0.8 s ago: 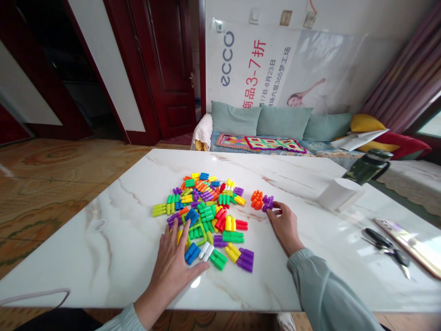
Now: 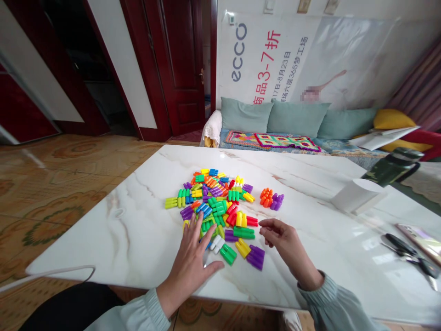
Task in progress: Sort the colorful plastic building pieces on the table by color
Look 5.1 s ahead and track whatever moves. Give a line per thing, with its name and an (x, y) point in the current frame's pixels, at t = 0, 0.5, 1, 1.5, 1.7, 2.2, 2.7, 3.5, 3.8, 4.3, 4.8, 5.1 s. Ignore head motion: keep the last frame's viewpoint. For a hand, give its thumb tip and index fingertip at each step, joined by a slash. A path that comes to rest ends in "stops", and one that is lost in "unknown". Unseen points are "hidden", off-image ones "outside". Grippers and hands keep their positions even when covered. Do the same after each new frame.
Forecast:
red building piece: (252, 222) (252, 222) (252, 222) (252, 221) (253, 220) (266, 217) (264, 210) stops
purple building piece: (256, 257) (256, 256) (260, 243) stops
lime green building piece: (171, 202) (171, 202) (171, 202) (171, 202) (171, 202) (171, 202) (171, 202) (171, 202) (171, 202) (174, 198) (173, 195) (183, 196)
left hand: (216, 258)/(215, 223) (217, 258)/(219, 234) (218, 260)/(222, 240) (217, 260)/(222, 241) (218, 260)/(222, 241) (218, 260)/(223, 241) (218, 260)/(223, 240) (217, 260)/(222, 240) (219, 261)/(223, 241) (193, 203)/(179, 192) (200, 204)/(196, 195) (194, 194)/(185, 187)
right hand: (261, 227)/(259, 226) (257, 261)/(256, 244) (257, 246)/(264, 241) (257, 224)/(251, 216) (257, 224)/(254, 218) (272, 215)/(263, 213) (267, 212)/(263, 208) (261, 216)/(257, 214) (258, 219)/(256, 218) (243, 227)/(245, 215) (241, 230)/(243, 214) (236, 197)/(239, 187)

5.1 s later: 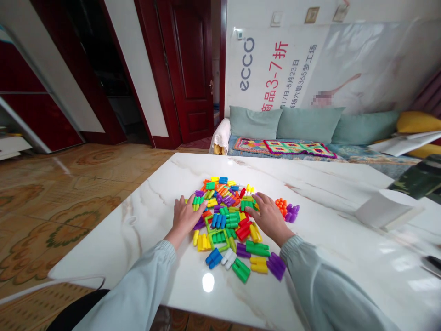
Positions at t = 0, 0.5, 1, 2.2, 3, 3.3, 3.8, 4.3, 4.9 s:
green building piece: hidden hidden (235, 222) (234, 221) (287, 237) (287, 232) (296, 226) stops
left hand: (205, 203)/(196, 195) (211, 208)/(206, 199) (227, 277)/(223, 231) (239, 290)/(247, 278) (237, 287)/(244, 274) stops
right hand: (248, 207)/(251, 197) (248, 216)/(251, 204) (270, 269)/(272, 258) (236, 229)/(230, 212) (292, 235)/(287, 233) (295, 233)/(290, 229) (306, 228)/(300, 222) (306, 229)/(300, 221) (270, 238)/(266, 232)

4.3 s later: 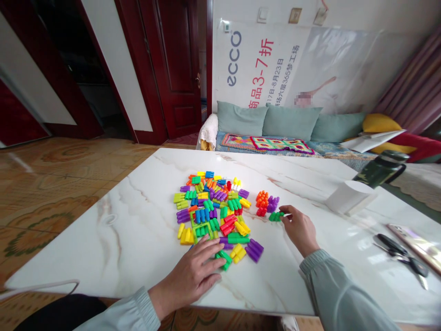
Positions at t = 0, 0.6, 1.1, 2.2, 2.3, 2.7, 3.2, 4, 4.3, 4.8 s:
purple building piece: (254, 250) (254, 250) (254, 250) (254, 250) (254, 250) (254, 250) (254, 250) (254, 250) (255, 248) (265, 233)
blue building piece: hidden hidden hidden (230, 251) (236, 244) (284, 223) (279, 222) stops
left hand: (218, 273)/(226, 263) (217, 276)/(226, 264) (199, 223)/(205, 209) (223, 256)/(227, 246) (221, 257)/(226, 244) (218, 260)/(225, 254) (216, 258)/(222, 257) (205, 236)/(204, 226) (217, 268)/(219, 246) (214, 261)/(218, 247)
right hand: (284, 217)/(279, 211) (251, 227)/(247, 223) (236, 244)/(227, 237) (232, 256)/(226, 251) (240, 246)/(237, 241) (288, 221)/(286, 220) (286, 221)/(284, 218) (253, 242)/(253, 234) (255, 254)/(253, 240) (263, 234)/(262, 231)

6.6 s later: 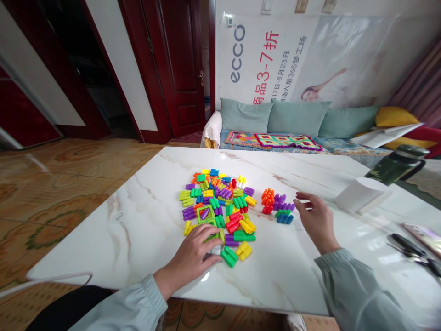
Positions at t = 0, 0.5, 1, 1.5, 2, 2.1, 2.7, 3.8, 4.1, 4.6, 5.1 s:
red building piece: (233, 227) (233, 227) (233, 224) (227, 246) (218, 290) (223, 295) (269, 218) (267, 212) stops
red building piece: (235, 219) (235, 219) (229, 217) (214, 238) (193, 229) (180, 219) (201, 237) (203, 242) (208, 241) (228, 256) (270, 217)
left hand: (221, 256)/(224, 245) (218, 252)/(223, 245) (219, 245)/(220, 242) (221, 241)/(219, 242) (196, 215)/(195, 233) (188, 210)/(188, 227) (206, 226)/(205, 239) (210, 231)/(208, 244) (213, 236)/(215, 244) (227, 259)/(236, 246) (223, 259)/(232, 250)
right hand: (296, 201)/(295, 197) (243, 231)/(238, 215) (231, 230)/(228, 219) (223, 258)/(226, 235) (214, 298)/(229, 306) (218, 291)/(235, 303) (270, 218)/(266, 214) (264, 221)/(262, 219) (264, 221)/(260, 219) (232, 264)/(228, 257) (273, 220)/(270, 216)

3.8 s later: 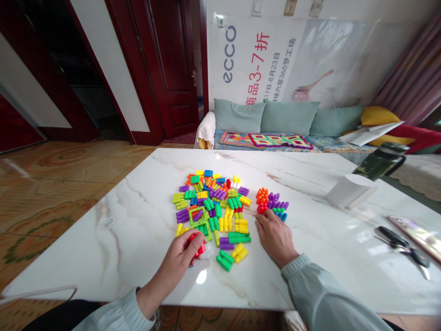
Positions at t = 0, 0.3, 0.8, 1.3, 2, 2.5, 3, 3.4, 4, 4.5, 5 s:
red building piece: (197, 246) (202, 245) (222, 259) (264, 217) stops
green building piece: (234, 237) (234, 237) (234, 237) (234, 237) (234, 237) (234, 237) (234, 237) (232, 237) (231, 238) (229, 237) (226, 246)
purple building piece: (226, 244) (226, 244) (226, 244) (226, 244) (226, 244) (226, 244) (226, 244) (226, 244) (226, 244) (220, 243) (210, 259)
left hand: (203, 234)/(202, 247) (207, 239)/(209, 247) (222, 262)/(231, 248) (218, 262)/(227, 252) (221, 270)/(230, 267) (220, 269)/(228, 266) (219, 268)/(228, 267) (220, 271)/(227, 270) (219, 269)/(228, 270) (222, 265)/(218, 247) (223, 260)/(221, 261)
right hand: (259, 220)/(257, 219) (259, 221)/(255, 218) (227, 267)/(223, 259) (267, 219)/(264, 215) (266, 228)/(264, 232) (263, 228)/(261, 223) (263, 226)/(262, 224) (246, 239)/(237, 236) (240, 239)/(233, 234) (238, 243)/(232, 232) (233, 248)/(234, 237)

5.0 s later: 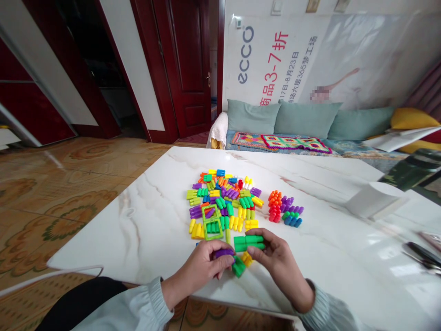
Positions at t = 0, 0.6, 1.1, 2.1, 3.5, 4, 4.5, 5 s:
green building piece: (256, 243) (245, 255) (281, 220) (277, 225) (290, 212) stops
green building piece: (240, 244) (231, 262) (224, 248) (224, 246) stops
purple building piece: (223, 255) (222, 273) (215, 259) (215, 257) stops
left hand: (236, 257)/(233, 259) (239, 265)/(235, 281) (226, 250)/(224, 262) (225, 249)/(224, 259) stops
right hand: (246, 247)/(246, 237) (239, 267)/(239, 254) (279, 223)/(281, 220) (280, 225)/(279, 224) (298, 210)/(294, 207) (300, 211)/(296, 209) (299, 214)/(293, 209) (300, 209)/(296, 207)

